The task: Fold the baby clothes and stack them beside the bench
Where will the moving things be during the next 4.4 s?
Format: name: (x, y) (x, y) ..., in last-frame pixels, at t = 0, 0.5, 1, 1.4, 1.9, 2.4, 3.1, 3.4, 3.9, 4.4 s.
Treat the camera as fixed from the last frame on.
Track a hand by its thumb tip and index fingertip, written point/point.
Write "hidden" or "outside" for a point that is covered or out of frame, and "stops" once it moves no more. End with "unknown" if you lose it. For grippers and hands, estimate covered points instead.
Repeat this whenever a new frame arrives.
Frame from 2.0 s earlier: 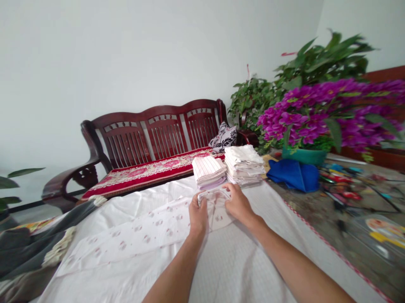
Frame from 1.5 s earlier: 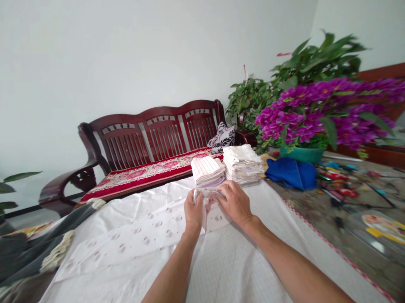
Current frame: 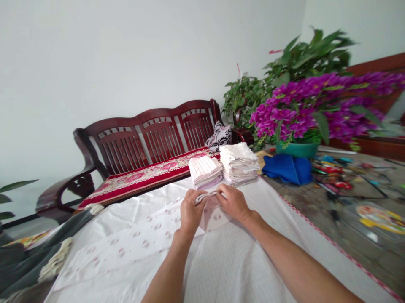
left hand: (207, 196)/(208, 194) (205, 197)/(207, 196) (215, 207)/(219, 202) (218, 207)/(221, 202) (214, 204)/(215, 197) (211, 202)/(213, 198) (205, 200)/(204, 192) (204, 199)/(203, 192) (211, 202)/(211, 194) (209, 202)/(210, 197)
right hand: (218, 194)/(218, 195) (216, 189)/(217, 194) (219, 193)/(220, 195) (218, 193)/(219, 194) (218, 189)/(216, 190) (220, 189)/(215, 186) (217, 192)/(215, 192) (216, 193)/(214, 194) (216, 191)/(213, 186) (217, 188)/(216, 188)

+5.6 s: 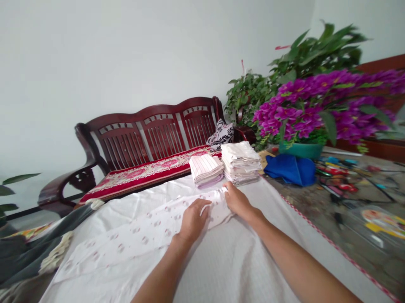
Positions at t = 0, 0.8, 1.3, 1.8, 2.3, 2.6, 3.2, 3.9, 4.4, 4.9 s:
white patterned baby pants: (153, 229) (154, 229) (154, 229) (154, 229) (154, 229) (154, 229) (154, 229) (155, 229) (167, 226) (169, 224)
left hand: (209, 207)/(213, 204) (204, 224)/(206, 209) (177, 193)/(176, 200) (182, 193)/(177, 198) (180, 190)/(178, 196) (183, 195)/(184, 189) (138, 224)/(133, 212) (77, 261)/(72, 262) (133, 230)/(132, 225) (146, 241)/(147, 232)
right hand: (228, 192)/(223, 187) (212, 204)/(213, 190) (214, 204)/(214, 191) (214, 204)/(213, 192) (215, 204)/(213, 192) (214, 204)/(213, 192) (216, 204)/(214, 192) (219, 206)/(216, 198) (153, 215)/(151, 217) (146, 226)/(148, 223)

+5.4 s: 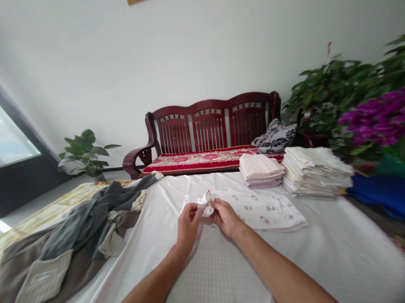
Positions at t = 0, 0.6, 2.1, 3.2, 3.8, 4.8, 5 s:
white patterned baby pants: (239, 210) (239, 210) (241, 210) (240, 211) (240, 211) (210, 210) (210, 210)
left hand: (202, 207)/(201, 210) (201, 207)/(201, 207) (198, 205)/(197, 202) (193, 202)/(196, 203) (200, 202)/(197, 197) (158, 200)/(162, 194) (183, 205)/(182, 194)
right hand: (208, 202)/(208, 201) (207, 202)/(208, 199) (205, 200)/(207, 202) (210, 199)/(209, 187) (204, 196)/(206, 197) (263, 206)/(261, 194) (264, 208)/(261, 195)

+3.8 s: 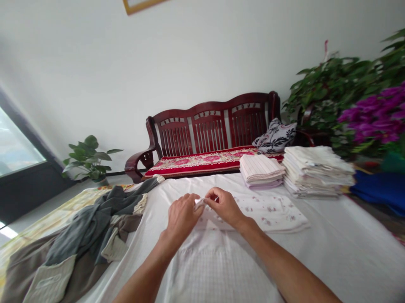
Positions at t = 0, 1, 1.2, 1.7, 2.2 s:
white patterned baby pants: (239, 213) (211, 212) stops
left hand: (200, 205)/(197, 199) (159, 204)/(163, 198) (183, 208)/(183, 197) (160, 210)/(158, 202) (179, 212)/(179, 201)
right hand: (204, 199)/(206, 199) (265, 208)/(262, 195) (265, 209)/(262, 196) (266, 208)/(262, 196) (262, 209)/(260, 196)

